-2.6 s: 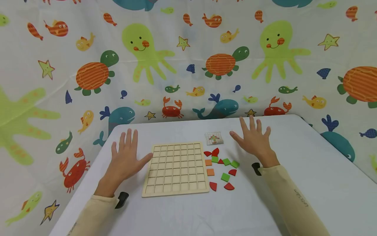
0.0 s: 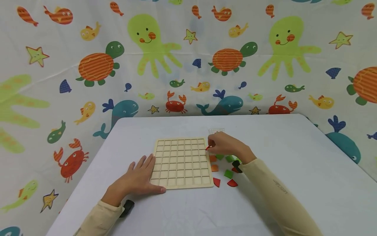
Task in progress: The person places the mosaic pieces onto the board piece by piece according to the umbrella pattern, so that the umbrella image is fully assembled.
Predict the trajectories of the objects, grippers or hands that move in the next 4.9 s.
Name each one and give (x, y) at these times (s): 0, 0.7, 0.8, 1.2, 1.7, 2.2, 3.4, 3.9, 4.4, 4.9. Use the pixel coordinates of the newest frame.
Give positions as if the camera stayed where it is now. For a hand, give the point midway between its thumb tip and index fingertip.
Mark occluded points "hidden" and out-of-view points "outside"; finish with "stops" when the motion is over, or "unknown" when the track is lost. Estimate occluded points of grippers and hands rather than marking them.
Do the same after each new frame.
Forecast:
small red triangle tile: (208, 148) (185, 147) (183, 147) stops
right hand: (205, 151) (182, 149) (180, 148) (177, 149) (177, 149) (182, 143) (217, 145) (218, 148) (208, 148) (206, 151)

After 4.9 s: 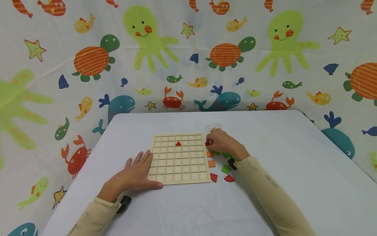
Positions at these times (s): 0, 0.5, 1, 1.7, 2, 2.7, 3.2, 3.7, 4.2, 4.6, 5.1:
red quarter-circle tile: (208, 144) (204, 139) (185, 141) (172, 148) stops
right hand: (203, 147) (198, 141) (180, 144) (169, 151) (167, 151) (167, 151) (169, 147) (177, 143) (192, 139) (200, 137) (211, 137)

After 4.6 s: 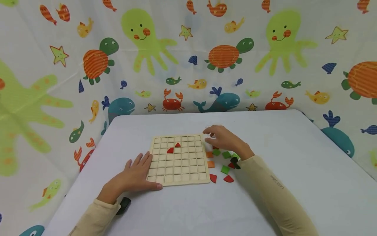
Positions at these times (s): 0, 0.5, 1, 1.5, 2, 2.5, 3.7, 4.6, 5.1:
green square tile: (216, 153) (216, 153) (216, 153) (216, 153) (216, 153) (213, 149) (184, 148) (177, 150) (177, 150)
right hand: (200, 138) (211, 138) (215, 147) (213, 154) (213, 156) (212, 150) (181, 150) (174, 151) (174, 149)

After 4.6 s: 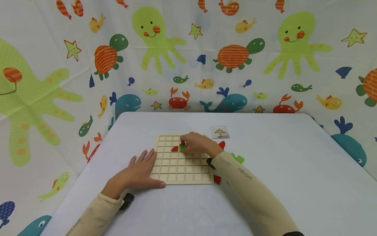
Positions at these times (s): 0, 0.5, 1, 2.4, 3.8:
red quarter-circle tile: (223, 144) (223, 144) hidden (223, 142) (216, 139)
right hand: (178, 150) (179, 148) (195, 140) (221, 145) (213, 141)

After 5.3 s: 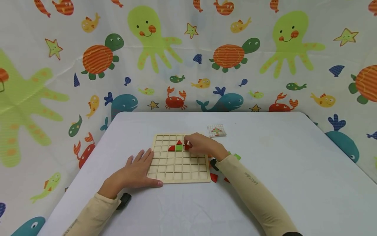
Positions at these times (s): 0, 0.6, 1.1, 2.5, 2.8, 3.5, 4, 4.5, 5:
red quarter-circle tile: (215, 145) (215, 145) (215, 145) (215, 145) (215, 143) (206, 139) (181, 142) (165, 151) (163, 153)
right hand: (182, 149) (184, 149) (183, 149) (208, 146) (211, 146) (200, 142) (176, 145) (162, 154) (160, 156)

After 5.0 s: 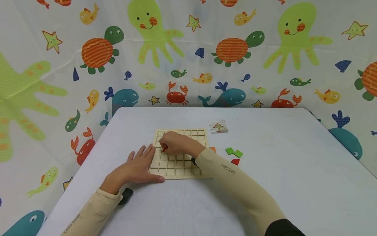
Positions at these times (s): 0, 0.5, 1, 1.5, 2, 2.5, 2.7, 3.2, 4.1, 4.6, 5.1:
right hand: (161, 152) (159, 152) (164, 150) (163, 150) (165, 151) (182, 145) (196, 143) (207, 149) (208, 148) (213, 149) (225, 152)

